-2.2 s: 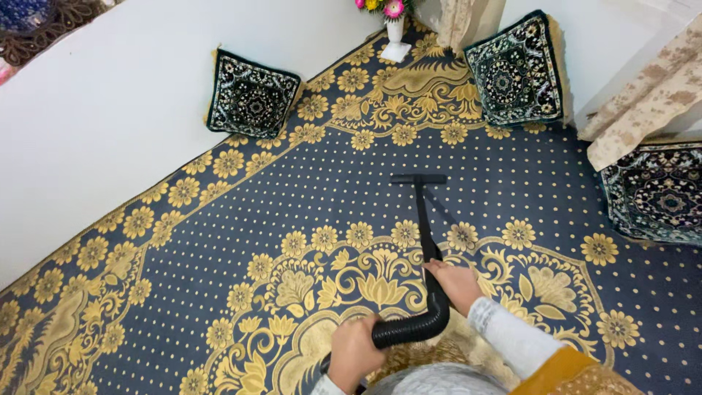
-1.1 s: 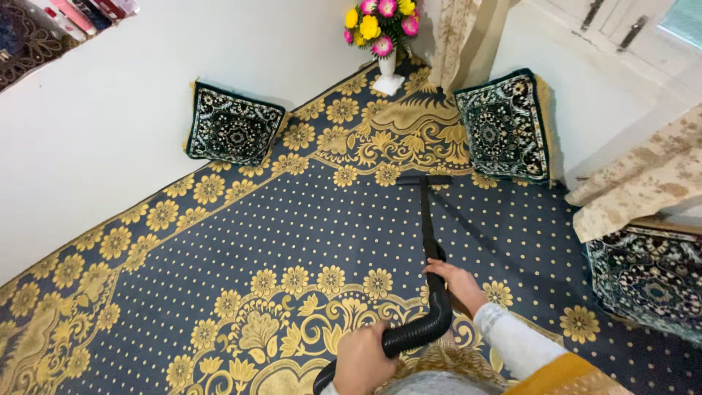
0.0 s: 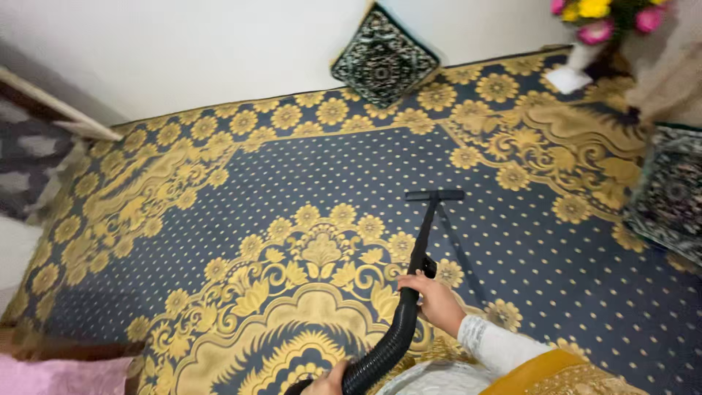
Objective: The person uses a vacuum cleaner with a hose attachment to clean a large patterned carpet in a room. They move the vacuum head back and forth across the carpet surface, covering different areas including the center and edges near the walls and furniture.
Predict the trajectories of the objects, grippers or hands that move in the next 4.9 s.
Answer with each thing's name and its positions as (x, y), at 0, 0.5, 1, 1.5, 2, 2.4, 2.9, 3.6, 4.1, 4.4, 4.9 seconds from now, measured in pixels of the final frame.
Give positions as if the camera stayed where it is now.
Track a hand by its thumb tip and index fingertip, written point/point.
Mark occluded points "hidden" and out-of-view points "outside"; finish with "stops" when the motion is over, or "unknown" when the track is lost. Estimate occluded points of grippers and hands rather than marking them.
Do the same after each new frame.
black vacuum hose with wand and floor head: (417, 261) (347, 257) (300, 268) (265, 252) (218, 280) (188, 327) (195, 367) outside outside outside outside
left hand: (356, 377)/(346, 352) (316, 379)/(297, 350) (297, 392)/(295, 377) (275, 374)/(271, 363) outside/(236, 388) outside outside outside outside outside outside
right hand: (412, 304)/(401, 289) (345, 290)/(334, 278) (299, 301)/(291, 292) (262, 287)/(254, 272) (220, 314)/(208, 308) (188, 372)/(175, 361) outside outside outside outside outside

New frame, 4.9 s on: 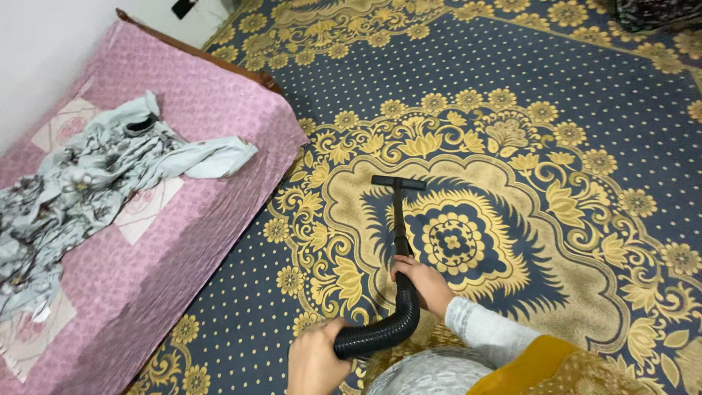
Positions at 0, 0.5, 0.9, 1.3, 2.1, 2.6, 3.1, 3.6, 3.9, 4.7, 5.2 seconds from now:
black vacuum hose with wand and floor head: (401, 246) (465, 271) (532, 306) (572, 332) (621, 281) (635, 256) (620, 286) (595, 340) (558, 357) (439, 333) (395, 329)
left hand: (349, 357)/(350, 330) (401, 368)/(408, 351) (452, 394)/(460, 378) outside/(492, 394) (519, 330)/(531, 313) (532, 291)/(544, 284) (515, 315)/(533, 309) outside/(499, 391) outside outside outside
right hand: (404, 290)/(397, 277) (463, 308)/(453, 300) (518, 344)/(509, 331) (547, 371)/(538, 357) (583, 309)/(580, 300) (592, 290)/(591, 280) (582, 318)/(580, 306) (558, 372)/(556, 360) (530, 390)/(525, 380) (418, 372)/(410, 366) (378, 373)/(370, 367)

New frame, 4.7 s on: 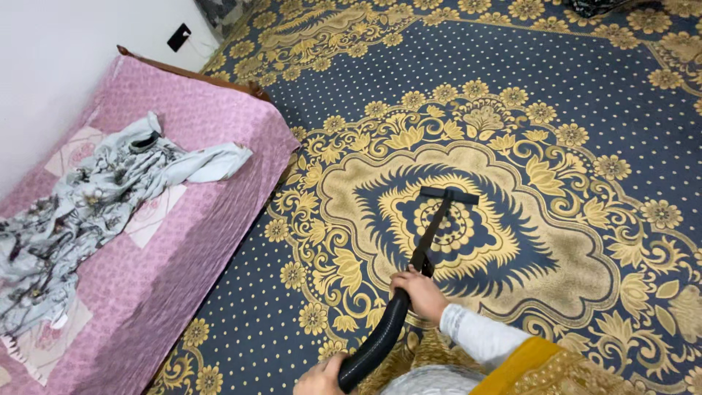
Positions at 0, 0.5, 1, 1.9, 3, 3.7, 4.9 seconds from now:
black vacuum hose with wand and floor head: (417, 261) (379, 265) (356, 267) (326, 282) (259, 314) (238, 379) outside
left hand: (348, 380)/(344, 355) (326, 389)/(323, 364) outside/(329, 374) outside outside outside outside
right hand: (402, 294)/(394, 289) (368, 302)/(360, 298) (357, 310)/(351, 307) (345, 329)/(337, 327) (272, 355)/(258, 343) outside outside

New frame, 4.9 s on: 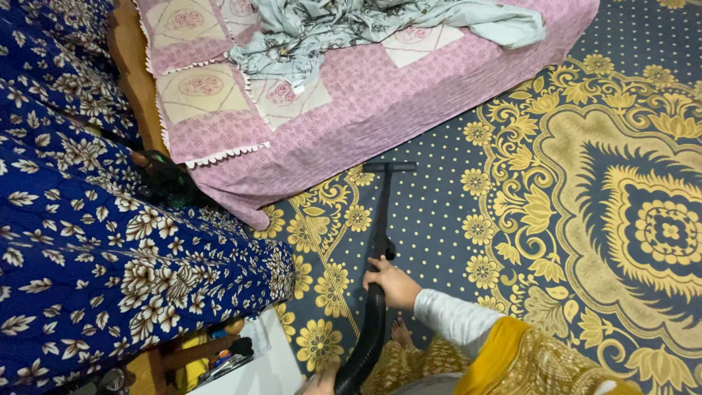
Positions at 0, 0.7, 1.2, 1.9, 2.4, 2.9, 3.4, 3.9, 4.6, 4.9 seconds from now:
black vacuum hose with wand and floor head: (377, 250) (392, 294) (446, 321) (498, 344) (523, 376) (537, 387) outside outside outside outside
left hand: (345, 383)/(344, 357) outside/(351, 383) outside outside outside outside outside outside (586, 367)/(607, 368) (585, 334)/(609, 338)
right hand: (376, 298)/(368, 289) (396, 346)/(386, 337) (441, 363)/(432, 357) (471, 375)/(469, 365) outside/(476, 384) outside/(489, 386) outside/(545, 390) outside (637, 390)/(635, 381) (671, 383)/(667, 369)

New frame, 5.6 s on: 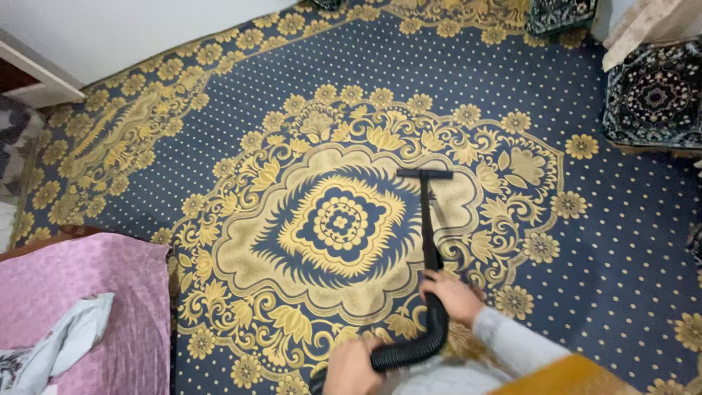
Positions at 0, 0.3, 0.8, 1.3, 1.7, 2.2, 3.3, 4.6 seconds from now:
black vacuum hose with wand and floor head: (431, 258) (452, 220) (467, 185) (465, 148) (463, 106) (487, 94) (488, 107) (413, 138)
left hand: (378, 372)/(388, 346) (411, 322)/(415, 305) (433, 274)/(434, 259) (428, 212)/(428, 202) (412, 158)/(416, 151) (428, 143)/(434, 137) (467, 197)/(462, 183) (403, 222)/(397, 206)
right hand: (430, 297)/(426, 296) (449, 253)/(443, 256) (460, 221)/(454, 219) (457, 187)/(451, 184) (458, 146)/(449, 139) (478, 126)/(471, 127) (485, 140)/(481, 132) (419, 175)/(416, 170)

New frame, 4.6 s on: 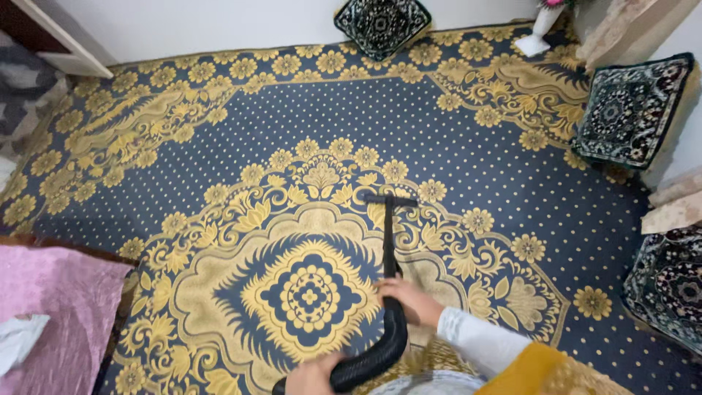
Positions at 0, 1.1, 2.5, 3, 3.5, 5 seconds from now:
black vacuum hose with wand and floor head: (389, 267) (372, 340) outside outside outside outside
left hand: (342, 381)/(343, 353) outside outside outside outside outside
right hand: (385, 311)/(383, 305) (373, 390)/(371, 378) outside outside outside outside

